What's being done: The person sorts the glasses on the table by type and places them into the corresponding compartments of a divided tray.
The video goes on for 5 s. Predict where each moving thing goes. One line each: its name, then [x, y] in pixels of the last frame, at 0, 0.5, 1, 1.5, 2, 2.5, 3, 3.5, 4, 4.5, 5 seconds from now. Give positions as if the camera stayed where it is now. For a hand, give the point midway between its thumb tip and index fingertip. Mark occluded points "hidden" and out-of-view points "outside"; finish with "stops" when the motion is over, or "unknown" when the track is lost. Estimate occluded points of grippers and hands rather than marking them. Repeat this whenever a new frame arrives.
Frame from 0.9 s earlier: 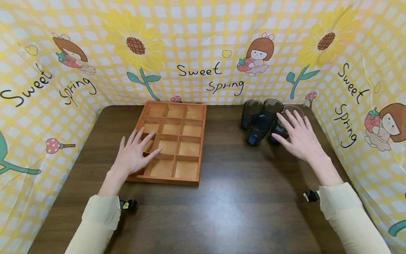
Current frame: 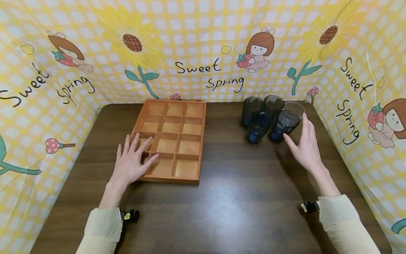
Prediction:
dark tinted glass: [284, 126] [284, 126] [280, 125] [281, 125] [283, 127] [282, 131] [278, 135] [267, 137] [238, 132] [218, 119] [207, 107]
left hand: [150, 146] [148, 147] [142, 151] [138, 155] [140, 154] unknown
right hand: [286, 124] [278, 131] [276, 131] [273, 129] [273, 131] [273, 133] [271, 134] [261, 140] [233, 133] [214, 120] [203, 107]

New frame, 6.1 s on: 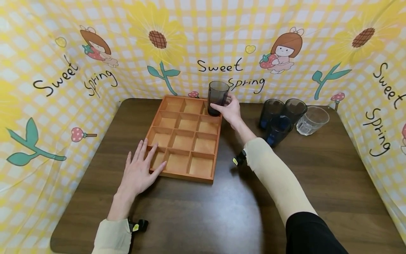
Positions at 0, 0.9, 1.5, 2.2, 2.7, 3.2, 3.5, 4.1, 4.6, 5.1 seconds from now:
right hand: [212, 99] [207, 107] [222, 117] [258, 151] [275, 149] [275, 142] [268, 137] [267, 132] stops

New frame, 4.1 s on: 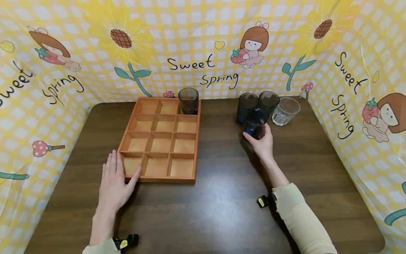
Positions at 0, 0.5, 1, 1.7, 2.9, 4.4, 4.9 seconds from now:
dark tinted glass: [254, 123] [254, 124] [255, 128] [242, 127] [210, 116] [189, 116] [187, 119]
right hand: [244, 127] [243, 126] [246, 127] [235, 126] [203, 115] [184, 116] [182, 120]

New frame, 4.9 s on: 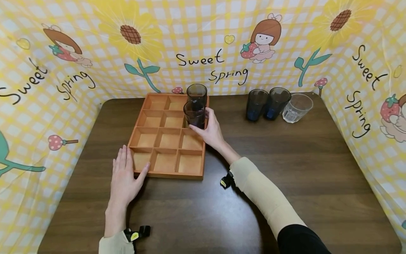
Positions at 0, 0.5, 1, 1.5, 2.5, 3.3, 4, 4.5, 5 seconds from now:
dark tinted glass: [256, 105] [256, 105] [256, 105] [256, 105] [256, 105] [256, 105] [254, 103] [250, 102] [244, 105]
right hand: [191, 117] [197, 115] [231, 117] [251, 124] [258, 116] [253, 110] [247, 101] [244, 99] [239, 100]

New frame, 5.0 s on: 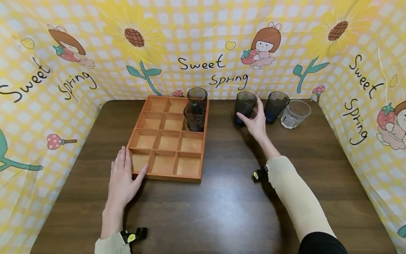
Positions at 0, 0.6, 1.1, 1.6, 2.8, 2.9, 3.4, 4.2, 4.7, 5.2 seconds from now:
dark tinted glass: [244, 109] [239, 113] [234, 121] [221, 130] [193, 131] [192, 132] [188, 134] stops
right hand: [239, 104] [234, 111] [229, 118] [216, 127] [188, 130] [187, 131] [183, 134] [182, 137] [184, 137] [207, 130]

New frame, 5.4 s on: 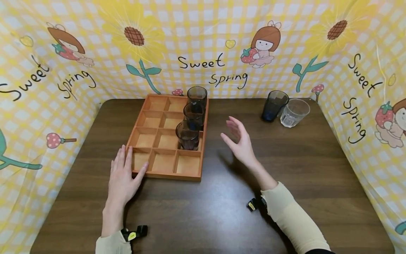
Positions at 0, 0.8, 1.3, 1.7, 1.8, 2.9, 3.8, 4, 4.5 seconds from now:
dark tinted glass: [275, 106] [275, 106] [275, 106] [275, 106] [275, 106] [273, 101] [272, 102] [271, 104] [260, 109]
right hand: [218, 126] [257, 122] [268, 117] [268, 114] [267, 113] [268, 103] [265, 101] [263, 101] [255, 106]

